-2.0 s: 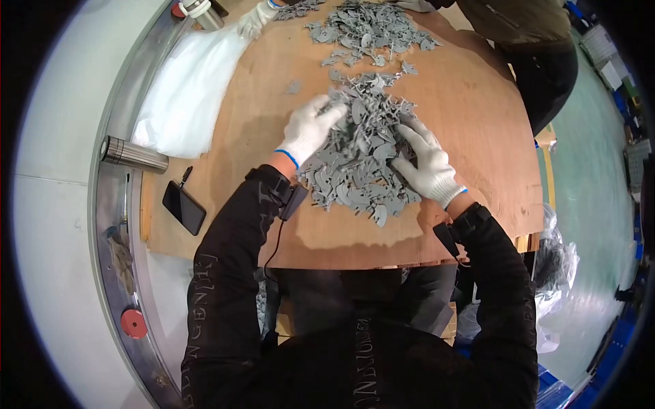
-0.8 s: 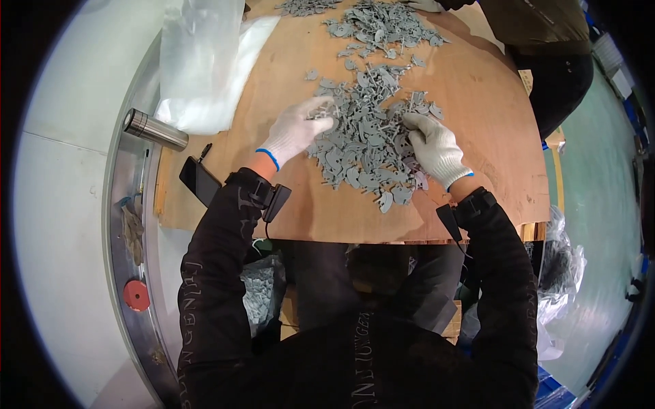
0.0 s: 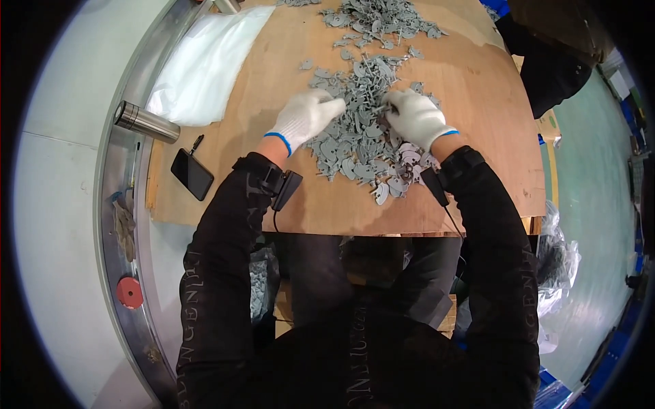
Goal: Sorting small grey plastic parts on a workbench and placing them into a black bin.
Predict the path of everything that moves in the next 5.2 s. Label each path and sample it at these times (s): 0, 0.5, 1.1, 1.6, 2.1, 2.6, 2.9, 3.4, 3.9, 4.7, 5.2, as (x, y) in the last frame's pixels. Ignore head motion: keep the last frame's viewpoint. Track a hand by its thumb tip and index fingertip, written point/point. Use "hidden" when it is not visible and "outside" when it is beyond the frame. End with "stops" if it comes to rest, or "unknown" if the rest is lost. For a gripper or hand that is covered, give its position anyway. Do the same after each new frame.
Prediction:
bunch of grey plastic sprues: (391, 102) (454, 124) (468, 143) (467, 155) (468, 160) (516, 229) (547, 266) hidden hidden hidden hidden
bunch of grey plastic sprues: (338, 104) (345, 112) (313, 105) (333, 125) (344, 126) (488, 203) (536, 247) hidden hidden hidden hidden
bunch of grey plastic sprues: hidden hidden hidden hidden hidden hidden hidden hidden hidden (386, 79) (443, 104)
left hand: (339, 105)/(333, 109) (336, 115)/(338, 101) (311, 95)/(313, 93) (329, 104)/(343, 107) (339, 98)/(362, 104) (500, 173)/(504, 195) (546, 233)/(546, 239) (526, 255)/(534, 252) (323, 97)/(334, 84) (335, 76)/(335, 74) (382, 94)/(373, 75)
right hand: (391, 117)/(387, 102) (461, 118)/(450, 108) (487, 140)/(475, 127) (480, 148)/(470, 135) (482, 155)/(473, 144) (526, 238)/(524, 218) (549, 275)/(555, 256) (549, 275)/(550, 264) (476, 171)/(472, 161) (383, 81)/(381, 69) (443, 98)/(441, 90)

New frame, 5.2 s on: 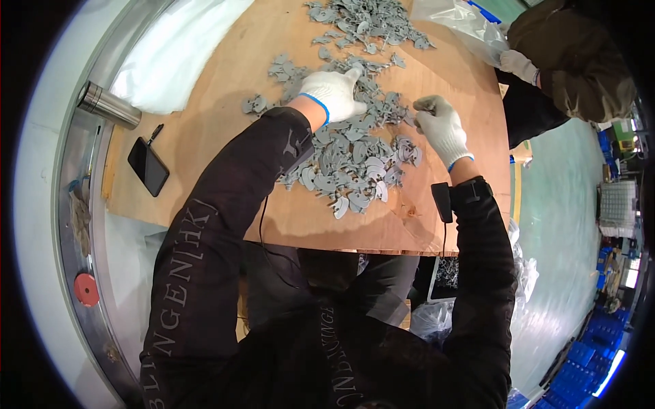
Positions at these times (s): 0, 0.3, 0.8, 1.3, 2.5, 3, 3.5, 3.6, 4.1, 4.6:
bunch of grey plastic sprues: (419, 119) (383, 110) (419, 118) (406, 109) (432, 154) (439, 181) (448, 197) (453, 203) (476, 235) (499, 279)
bunch of grey plastic sprues: hidden (356, 92) (339, 86) (349, 67) (311, 98) (345, 122) (400, 158) (416, 166) (457, 198) (494, 255)
left hand: (356, 101)/(350, 79) (353, 104)/(351, 83) (342, 88)/(333, 86) (341, 70)/(349, 61) (321, 95)/(313, 100) (350, 100)/(357, 111) (402, 141)/(413, 143) (415, 149)/(424, 152) (460, 148)/(474, 190) (514, 217)/(507, 251)
right hand: (420, 113)/(419, 104) (386, 121)/(381, 108) (415, 115)/(413, 108) (403, 102)/(400, 92) (431, 139)/(426, 136) (435, 170)/(430, 168) (451, 188)/(446, 180) (456, 195)/(452, 185) (492, 235)/(481, 219) (515, 285)/(508, 268)

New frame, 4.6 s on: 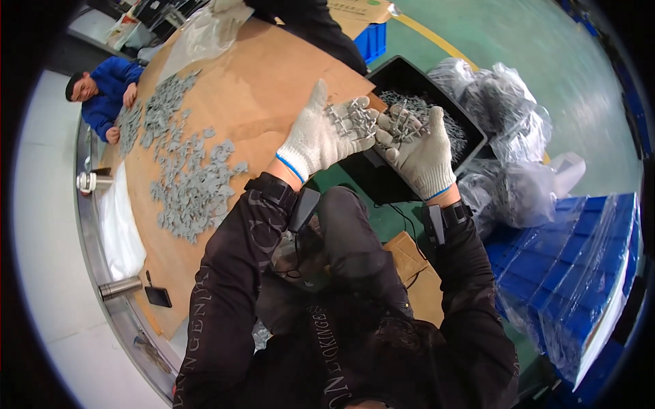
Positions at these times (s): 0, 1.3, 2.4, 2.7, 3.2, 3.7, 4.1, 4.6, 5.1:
bunch of grey plastic sprues: hidden hidden (166, 188) (169, 191) (165, 188) (148, 210) (148, 211) (178, 200) (176, 205)
bunch of grey plastic sprues: hidden hidden (193, 115) (186, 116) (170, 168) (175, 171) (176, 176) (196, 193) (203, 178)
left hand: (313, 80)/(365, 100) (163, 174)/(161, 162) (157, 181)/(160, 175) (155, 179)/(155, 168) (159, 182)/(159, 174) (141, 210)/(142, 201) (138, 208)/(140, 202) (167, 195)/(168, 188) (165, 202)/(168, 199)
right hand: (438, 107)/(394, 107) (326, 90)/(329, 83) (196, 116)/(194, 111) (187, 120)/(184, 114) (172, 171)/(169, 164) (177, 171)/(172, 166) (162, 174)/(162, 172) (181, 189)/(177, 188) (187, 167)/(182, 162)

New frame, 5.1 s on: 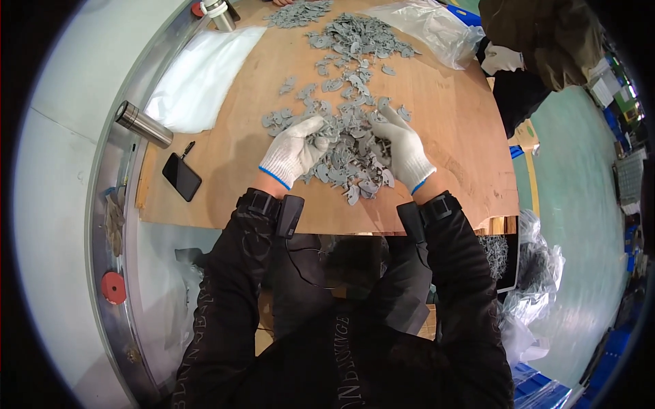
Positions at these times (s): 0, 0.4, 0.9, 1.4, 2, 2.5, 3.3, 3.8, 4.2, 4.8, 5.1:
bunch of grey plastic sprues: (324, 132) (372, 147) (487, 215) hidden hidden hidden hidden hidden hidden hidden hidden
bunch of grey plastic sprues: (381, 145) (425, 168) (494, 239) hidden hidden hidden hidden hidden hidden hidden hidden
few grey plastic pieces: hidden hidden hidden hidden hidden hidden hidden (389, 64) (417, 76) hidden hidden
few grey plastic sprues: hidden hidden hidden hidden hidden hidden hidden (350, 42) (365, 58) hidden hidden
left hand: (316, 117)/(321, 119) (363, 130)/(369, 130) (490, 178)/(496, 200) (553, 258)/(552, 239) (557, 263)/(556, 259) (325, 150)/(322, 135) (337, 126)/(338, 121) (344, 43)/(342, 42) (357, 60)/(356, 55) (330, 93)/(343, 92) (305, 102)/(312, 101)
right hand: (382, 123)/(374, 110) (436, 147)/(418, 140) (527, 239)/(507, 216) (540, 257)/(544, 247) (550, 276)/(557, 269) (410, 183)/(420, 161) (384, 70)/(388, 61) (384, 66)/(387, 56) (411, 76)/(406, 77) (372, 114)/(372, 115) (343, 127)/(347, 126)

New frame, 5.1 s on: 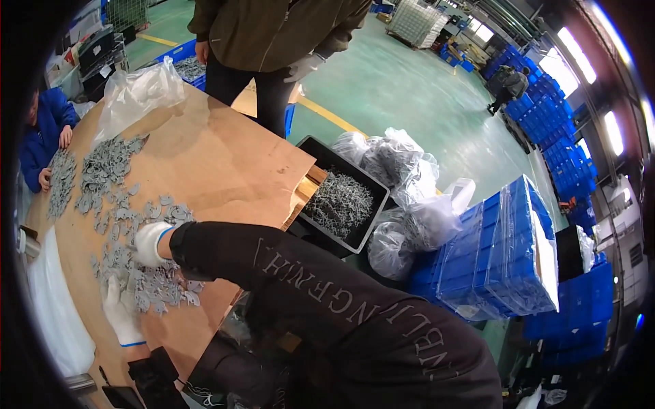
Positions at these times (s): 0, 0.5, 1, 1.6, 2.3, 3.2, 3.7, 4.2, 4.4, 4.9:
few grey plastic pieces: hidden hidden (190, 265) (365, 187) hidden hidden hidden hidden hidden hidden
few grey plastic sprues: hidden hidden hidden (332, 166) (325, 220) hidden hidden hidden hidden hidden
left hand: (109, 280)/(112, 273) (120, 263)/(122, 259) (159, 260)/(157, 255) (339, 177)/(338, 174) (328, 223)/(326, 217) (191, 304)/(173, 287) (196, 307)/(173, 288) (192, 316)/(162, 304) (187, 319)/(154, 308) (164, 347)/(135, 337)
right hand: (144, 266)/(147, 260) (155, 283)/(153, 275) (194, 259)/(187, 258) (358, 182)/(356, 170) (345, 190)/(339, 185) (357, 260)/(353, 257) (326, 280)/(324, 279) (314, 310)/(314, 308) (307, 300)/(307, 302) (283, 263)/(284, 257)

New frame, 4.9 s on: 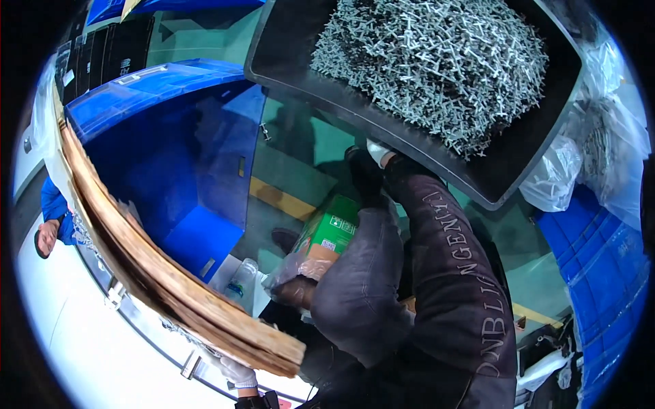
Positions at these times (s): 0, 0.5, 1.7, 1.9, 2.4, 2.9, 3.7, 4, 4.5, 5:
left hand: (221, 358)/(201, 346) (223, 356)/(223, 344) (217, 339)/(197, 335) (216, 335)/(196, 335) (223, 344)/(204, 339) (220, 347)/(202, 340) (223, 351)/(205, 342) stops
right hand: (373, 135)/(375, 124) (339, 118)/(340, 112) (469, 135)/(464, 111) (485, 122)/(485, 102) (494, 43)/(522, 49) (436, 31)/(477, 23) (479, 19)/(504, 17) (463, 7)/(500, 16) (360, 9)/outside (427, 71)/(429, 38)

